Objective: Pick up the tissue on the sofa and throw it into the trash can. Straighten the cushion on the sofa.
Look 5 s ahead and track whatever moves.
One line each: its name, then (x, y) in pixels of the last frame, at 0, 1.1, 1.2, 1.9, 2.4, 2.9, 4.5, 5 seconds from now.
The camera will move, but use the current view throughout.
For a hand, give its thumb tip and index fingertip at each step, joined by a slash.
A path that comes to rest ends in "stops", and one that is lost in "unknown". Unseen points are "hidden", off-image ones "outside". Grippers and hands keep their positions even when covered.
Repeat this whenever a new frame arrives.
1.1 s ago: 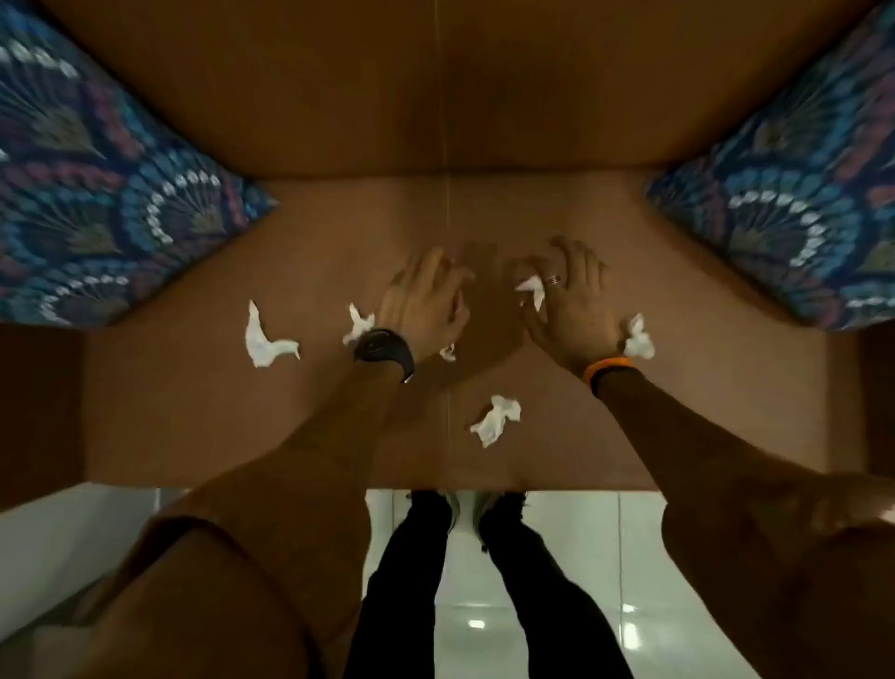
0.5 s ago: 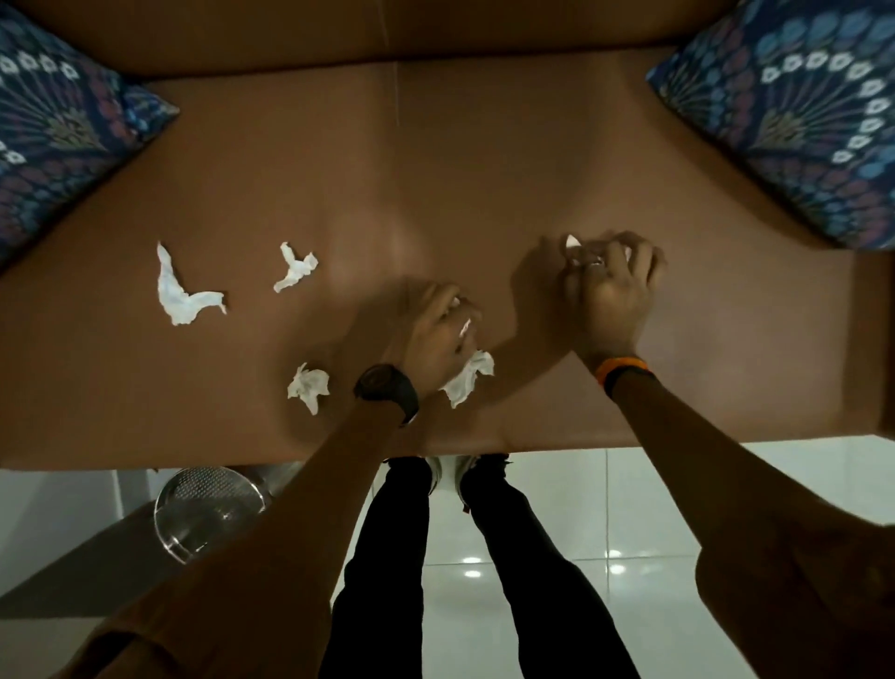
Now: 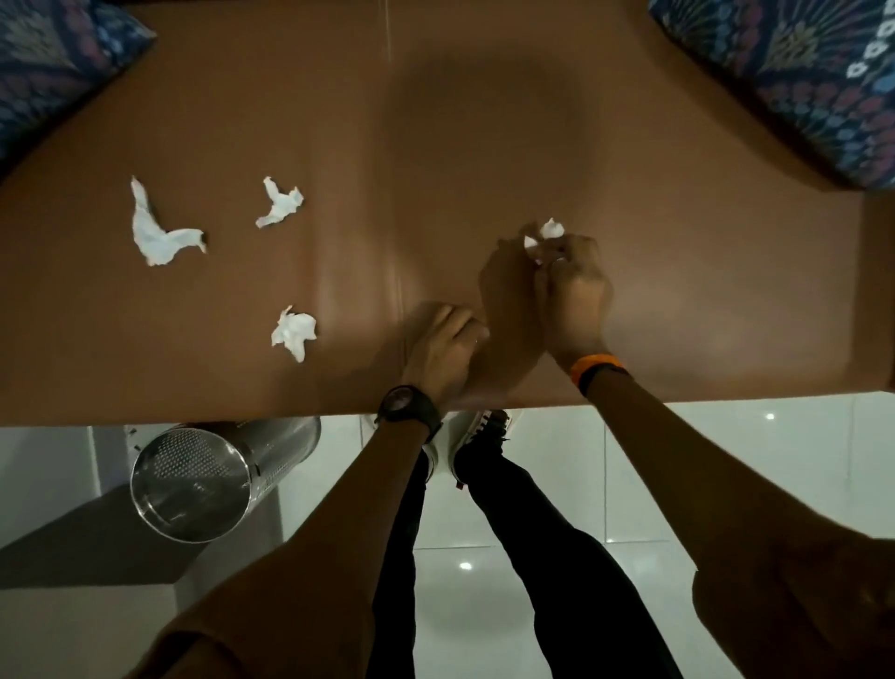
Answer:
long bent white tissue: (158, 237) (158, 237) (158, 237) (210, 224) (134, 441) (170, 482) hidden hidden
crumpled white tissue: (280, 204) (280, 204) (280, 204) (258, 194) hidden hidden hidden hidden
crumpled white tissue: (294, 332) (294, 332) (294, 332) (282, 212) hidden hidden hidden hidden
blue floral patterned cushion: (53, 59) (53, 59) (53, 59) (53, 59) (53, 59) hidden outside outside
left hand: (458, 348)/(478, 344) (150, 465)/(157, 447) (157, 443)/(149, 419) (184, 239)/(204, 240) (132, 453)/(141, 451) (184, 477)/(157, 457) (34, 70)/outside unknown
right hand: (554, 265)/(542, 254) (182, 467)/(174, 455) (186, 438)/(176, 425) (286, 214)/(277, 209) (154, 462)/(149, 463) (195, 491)/(187, 466) (170, 58)/outside unknown

